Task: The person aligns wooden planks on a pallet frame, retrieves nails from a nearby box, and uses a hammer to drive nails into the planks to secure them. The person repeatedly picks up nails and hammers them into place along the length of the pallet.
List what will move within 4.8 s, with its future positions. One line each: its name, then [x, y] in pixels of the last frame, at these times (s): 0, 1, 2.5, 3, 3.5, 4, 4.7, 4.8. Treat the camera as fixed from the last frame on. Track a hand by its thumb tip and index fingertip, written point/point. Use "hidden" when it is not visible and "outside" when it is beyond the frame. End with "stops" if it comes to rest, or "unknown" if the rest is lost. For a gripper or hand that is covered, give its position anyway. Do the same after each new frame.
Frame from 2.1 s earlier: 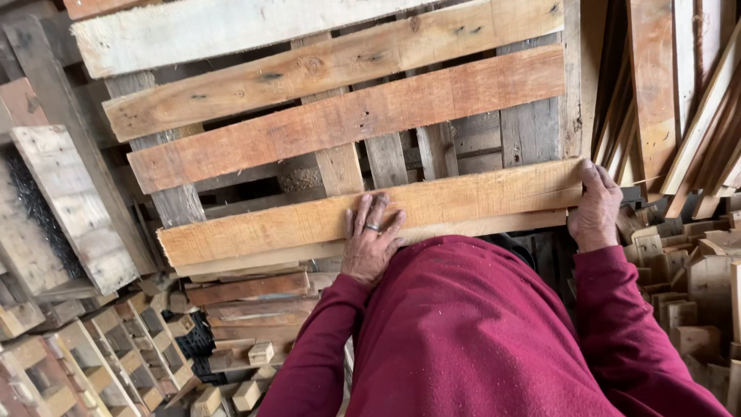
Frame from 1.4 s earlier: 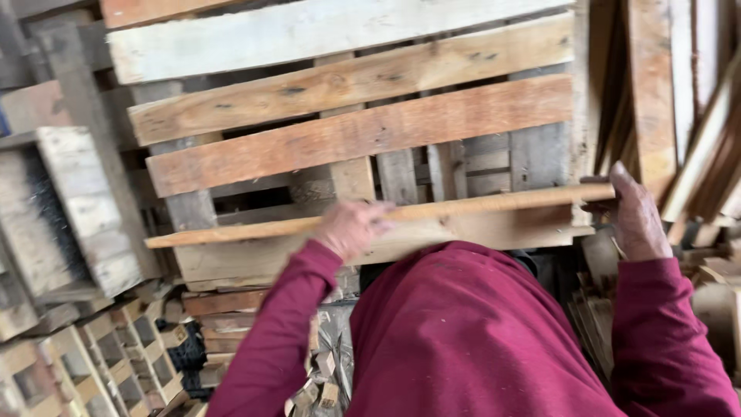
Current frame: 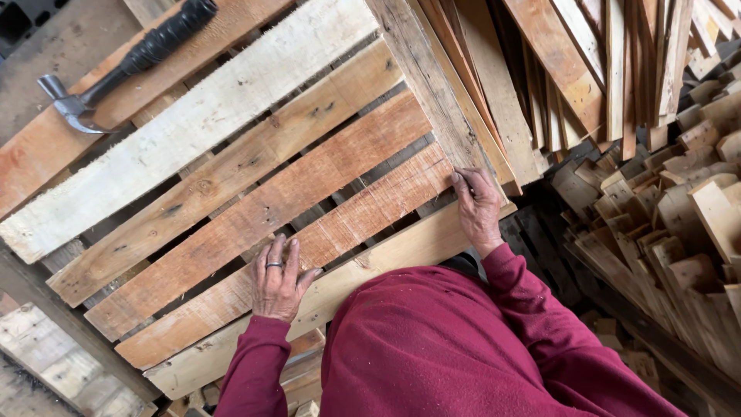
orange rough-sawn plank: [299, 257] [314, 250] stops
reddish-brown plank: [264, 210] [279, 210] [284, 230] stops
tan knotty plank: [232, 171] [232, 171] [249, 156] [244, 148] [225, 148] [225, 148] [225, 157] [225, 158]
left hand: [314, 270]/[295, 239] [338, 208]/[306, 171] [314, 157]/[291, 131] [316, 153]/[290, 125] [266, 127]/[226, 82] [261, 128]/[229, 86] [313, 144]/[280, 111] [321, 151]/[282, 116]
right hand: [453, 178]/[454, 171] [427, 136]/[433, 127] [410, 81]/[415, 79] [405, 63]/[414, 53] [388, 18]/[391, 21] [391, 14]/[394, 21] [408, 55]/[415, 56] [410, 58]/[414, 61]

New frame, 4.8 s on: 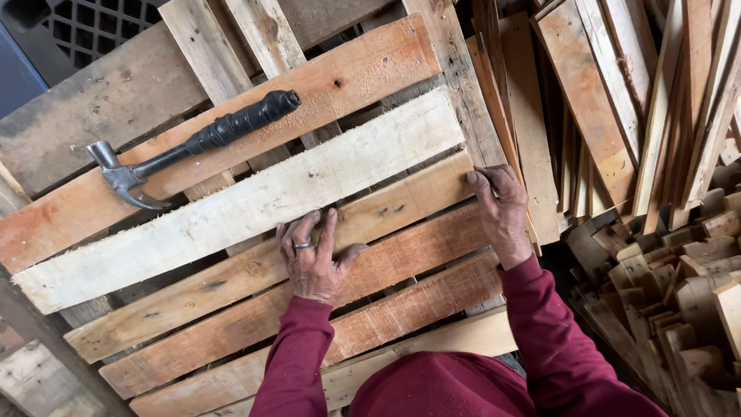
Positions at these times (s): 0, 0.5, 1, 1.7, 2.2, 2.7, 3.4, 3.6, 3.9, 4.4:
orange rough-sawn plank: [340, 336] [340, 336] [340, 336] [332, 340] [327, 343] [336, 341] [336, 341] [336, 341] [336, 341] [327, 350]
left hand: [368, 249]/[335, 213] [367, 247]/[333, 213] [375, 294]/[351, 259] [389, 340]/[368, 299] [386, 334]/[368, 298] [361, 286]/[333, 255] [366, 296]/[329, 258] [366, 299]/[331, 260] [373, 303]/[343, 267] [331, 361]/[310, 326]
right hand: [472, 174]/[473, 171] [472, 175]/[470, 173] [480, 215]/[484, 209] [498, 253]/[497, 245] [499, 259]/[501, 253] [481, 226]/[487, 219] [482, 233]/[480, 227] [483, 233]/[485, 225] [496, 246]/[498, 232] [498, 263]/[500, 256]

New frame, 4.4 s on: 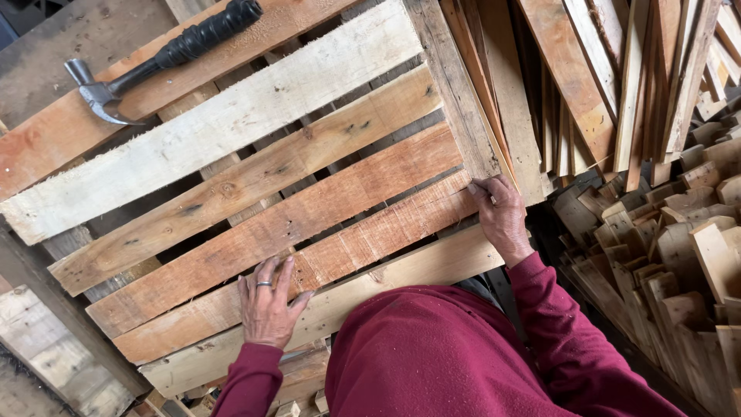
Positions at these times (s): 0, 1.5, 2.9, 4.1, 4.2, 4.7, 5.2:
orange rough-sawn plank: [303, 272] [128, 330] stops
tan knotty plank: [252, 178] [254, 190] [57, 255] stops
left hand: [312, 295]/[289, 258] [344, 177]/[322, 142] [308, 106]/[289, 76] outside/[63, 414] outside [59, 410]/[64, 400] [60, 408]/[66, 397]
right hand: [471, 188]/[474, 182] [434, 106]/[441, 104] [376, 145]/[370, 131] [137, 351]/[137, 344] [70, 392]/[64, 392] [49, 371]/[34, 367] [85, 362]/[73, 360]

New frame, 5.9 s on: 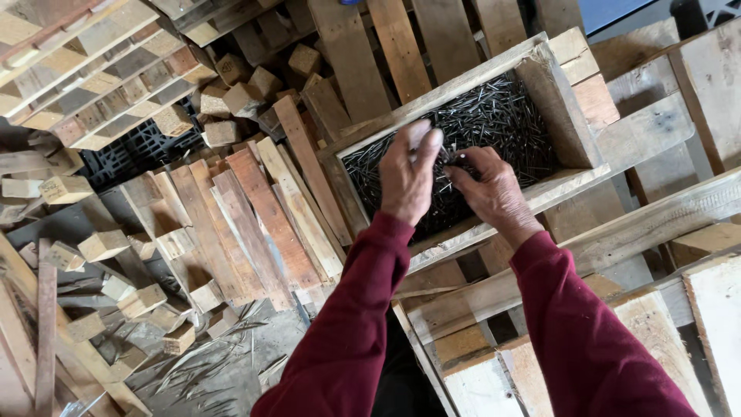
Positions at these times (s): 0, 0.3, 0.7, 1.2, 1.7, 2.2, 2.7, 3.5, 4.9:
handful of dark nails: [449, 159] [429, 163] [413, 168] [426, 160] [434, 162] [436, 149] [454, 150] [497, 305] outside
left hand: [436, 138]/[429, 130] [392, 122]/[424, 135] [382, 129]/[414, 142] [380, 133]/[423, 138] [389, 130]/[427, 147] [405, 112]/[444, 119] [453, 96]/[466, 99] [477, 246]/[497, 258] outside
right hand: [449, 174]/[454, 160] [447, 173]/[445, 157] [469, 157]/[462, 147] [451, 157]/[449, 146] [466, 167]/[469, 152] [477, 171]/[475, 159] [534, 261]/[529, 243] [504, 328]/[508, 321] outside

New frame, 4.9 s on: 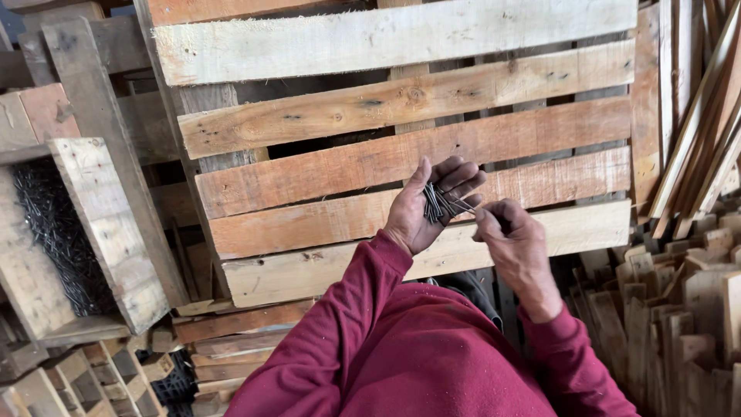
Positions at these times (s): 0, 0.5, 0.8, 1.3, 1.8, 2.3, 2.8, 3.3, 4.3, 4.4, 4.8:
handful of dark nails: [440, 203] [436, 216] [442, 207] [463, 200] [464, 196] [474, 210] [475, 185] [474, 199] [474, 192] stops
left hand: [419, 157]/[459, 161] [427, 176]/[460, 180] [433, 172]/[461, 172] [453, 165]/[481, 171] [453, 167]/[480, 167] [474, 180]/[492, 185] [466, 161]/[481, 172] [476, 165]/[495, 177] [463, 156]/[487, 168] stops
right hand: [476, 211]/[476, 218] [471, 217]/[472, 206] [462, 224]/[467, 220] [484, 197]/[485, 187] [473, 218]/[481, 215] [499, 201]/[503, 196] [471, 205]/[477, 196] [494, 207]/[493, 198] [486, 218]/[491, 202] [485, 216]/[491, 202] [486, 210]/[495, 203]

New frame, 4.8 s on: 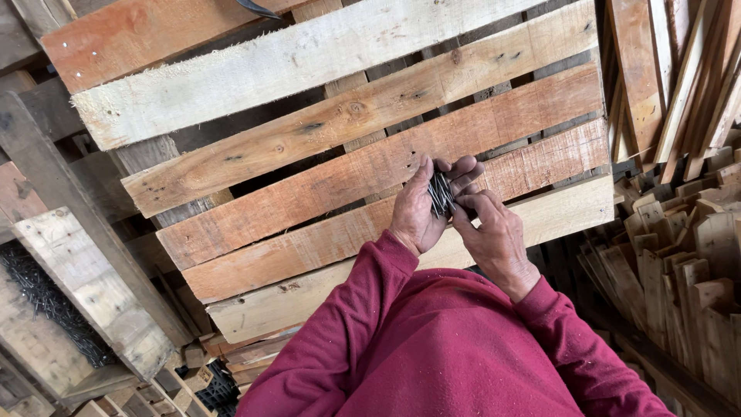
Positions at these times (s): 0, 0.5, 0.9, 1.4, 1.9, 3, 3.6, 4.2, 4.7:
black-handled claw hammer: [259, 8] [259, 8] [259, 8] [259, 8] [259, 8] [259, 8] outside [635, 95] [602, 111]
handful of dark nails: [440, 193] [451, 195] [442, 195] [451, 202] [451, 194] [407, 145] [393, 21] [383, 8] [528, 32]
left hand: [421, 159]/[445, 168] [432, 157]/[461, 166] [426, 156]/[453, 168] [446, 161]/[474, 172] [434, 158]/[452, 170] [420, 133]/[428, 141] outside outside [556, 16]/[549, 13]
right hand: [455, 211]/[463, 201] [468, 216]/[475, 215] [470, 218]/[473, 220] [475, 204]/[470, 183] [454, 214]/[459, 202] [430, 113]/[437, 114] outside [610, 128]/[598, 138] [590, 140]/[586, 150]

